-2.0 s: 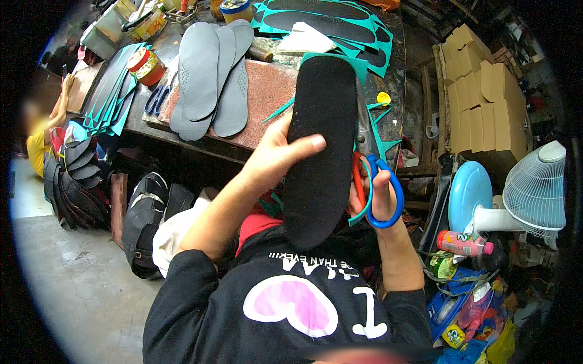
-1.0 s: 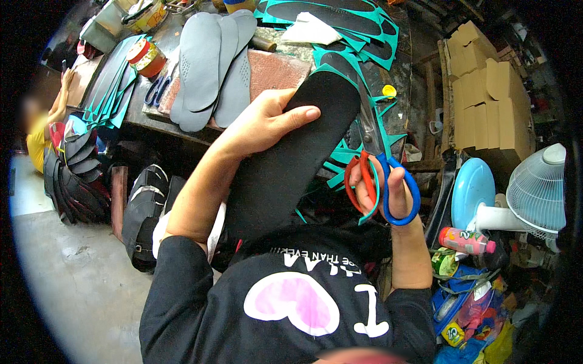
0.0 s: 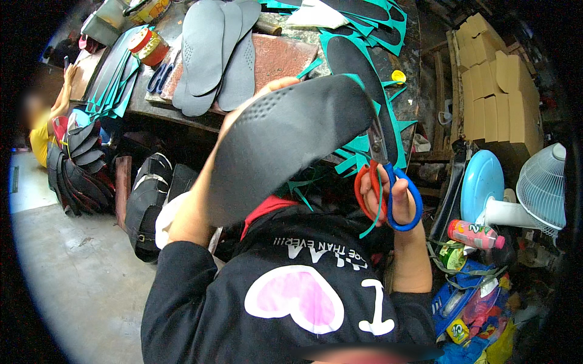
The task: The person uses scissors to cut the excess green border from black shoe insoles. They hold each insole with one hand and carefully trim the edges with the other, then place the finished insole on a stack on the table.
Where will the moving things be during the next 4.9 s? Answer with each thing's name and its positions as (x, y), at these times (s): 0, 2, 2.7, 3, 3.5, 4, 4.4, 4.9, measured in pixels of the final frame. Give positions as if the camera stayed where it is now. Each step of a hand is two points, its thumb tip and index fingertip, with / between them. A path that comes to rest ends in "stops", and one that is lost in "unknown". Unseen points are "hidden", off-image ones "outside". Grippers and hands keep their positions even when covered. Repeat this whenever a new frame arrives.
scissors with red and blue handles: (380, 153) (450, 148) (425, 153) (405, 134) (446, 148) (371, 153) (373, 162) (381, 161)
black insole with green trim remnants: (290, 141) (216, 50) stops
black insole with wide green border: (364, 82) (364, 82) (364, 82) (364, 82) (326, 53) (296, 67) (297, 72) (328, 93)
left hand: (271, 95)/(307, 89) (209, 66)/(177, 37) (236, 199)/(245, 176) (368, 137)/(347, 95) (340, 91)/(335, 63) (327, 97)/(300, 59) (325, 98)/(300, 62) (347, 137)/(335, 91)
right hand: (408, 186)/(363, 191) (444, 173)/(425, 161) (408, 164)/(423, 167) (391, 155)/(415, 152) (449, 165)/(423, 154) (404, 199)/(348, 178) (406, 197)/(355, 189) (415, 189)/(349, 181)

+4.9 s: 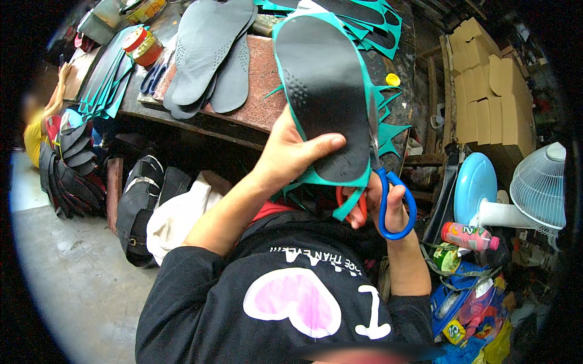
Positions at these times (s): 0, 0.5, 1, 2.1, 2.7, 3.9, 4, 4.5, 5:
scissors with red and blue handles: (376, 164) (372, 165) (381, 169) (380, 149) (390, 137) (386, 160) (384, 159) (371, 144) (372, 155)
black insole with wide green border: (323, 96) (318, 101) (325, 117) (327, 131) (329, 141) (275, 154) (273, 155) (262, 84) (253, 90)
left hand: (342, 140)/(330, 93) (329, 113)/(303, 69) (339, 139)/(320, 98) (325, 96)/(306, 62) (345, 107)/(333, 62) (295, 147)/(316, 106) (291, 130)/(310, 101) (309, 106)/(311, 96) (308, 114)/(305, 100)
right hand: (412, 192)/(344, 185) (395, 187)/(339, 182) (400, 185)/(345, 163) (411, 181)/(353, 177) (424, 168)/(353, 156) (426, 184)/(379, 200) (424, 185)/(381, 201) (400, 183)/(356, 180) (414, 186)/(357, 194)

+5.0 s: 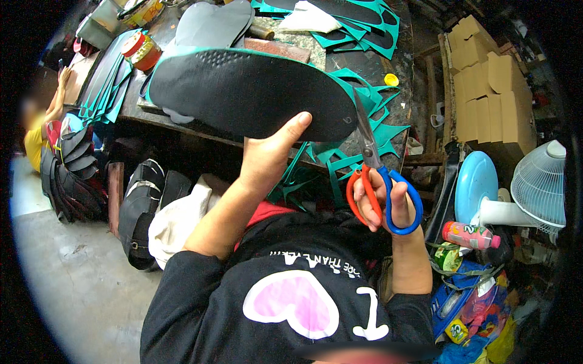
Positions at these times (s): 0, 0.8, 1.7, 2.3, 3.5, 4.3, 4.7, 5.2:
scissors with red and blue handles: (371, 157) (365, 169) (365, 175) (367, 180) (373, 169) (360, 153) (380, 142) (378, 118)
black insole with wide green border: (251, 94) (245, 84) (277, 95) (294, 108) (315, 129) (312, 133) (336, 143) (319, 141)
left hand: (306, 117)/(302, 103) (304, 124)/(295, 106) (314, 148)/(312, 122) (320, 168)/(321, 147) (331, 135)/(306, 92) (312, 96)/(298, 69) (336, 97)/(326, 68) (334, 82)/(337, 84)
right hand: (413, 187)/(356, 196) (400, 201)/(359, 206) (403, 205)/(352, 209) (397, 210)/(349, 204) (394, 186)/(345, 157) (387, 176)/(343, 183) (410, 164)/(352, 143) (422, 150)/(350, 157)

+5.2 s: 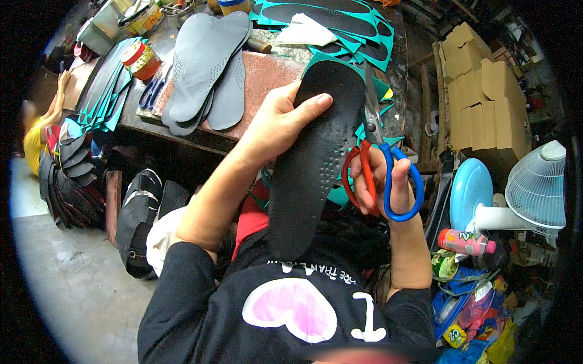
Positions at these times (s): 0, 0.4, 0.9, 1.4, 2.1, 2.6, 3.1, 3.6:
scissors with red and blue handles: (372, 132) (370, 148) (372, 170) (367, 164) (354, 170) (355, 177) (353, 176) (364, 176)
black insole with wide green border: (314, 155) (297, 162) (282, 173) (275, 141) (253, 131) (242, 112) (260, 116) (227, 85)
left hand: (329, 97)/(332, 98) (324, 116)/(324, 112) (313, 146)/(318, 135) (315, 150)/(306, 96) (309, 135)/(314, 128) (303, 142)/(299, 131) (308, 147)/(306, 136) (253, 134)/(246, 111)
right hand: (414, 162)/(345, 169) (414, 180)/(352, 187) (415, 198)/(367, 213) (392, 193)/(356, 198) (386, 197)/(340, 201) (389, 201)/(351, 213) (390, 207)/(338, 211) (371, 191)/(362, 200)

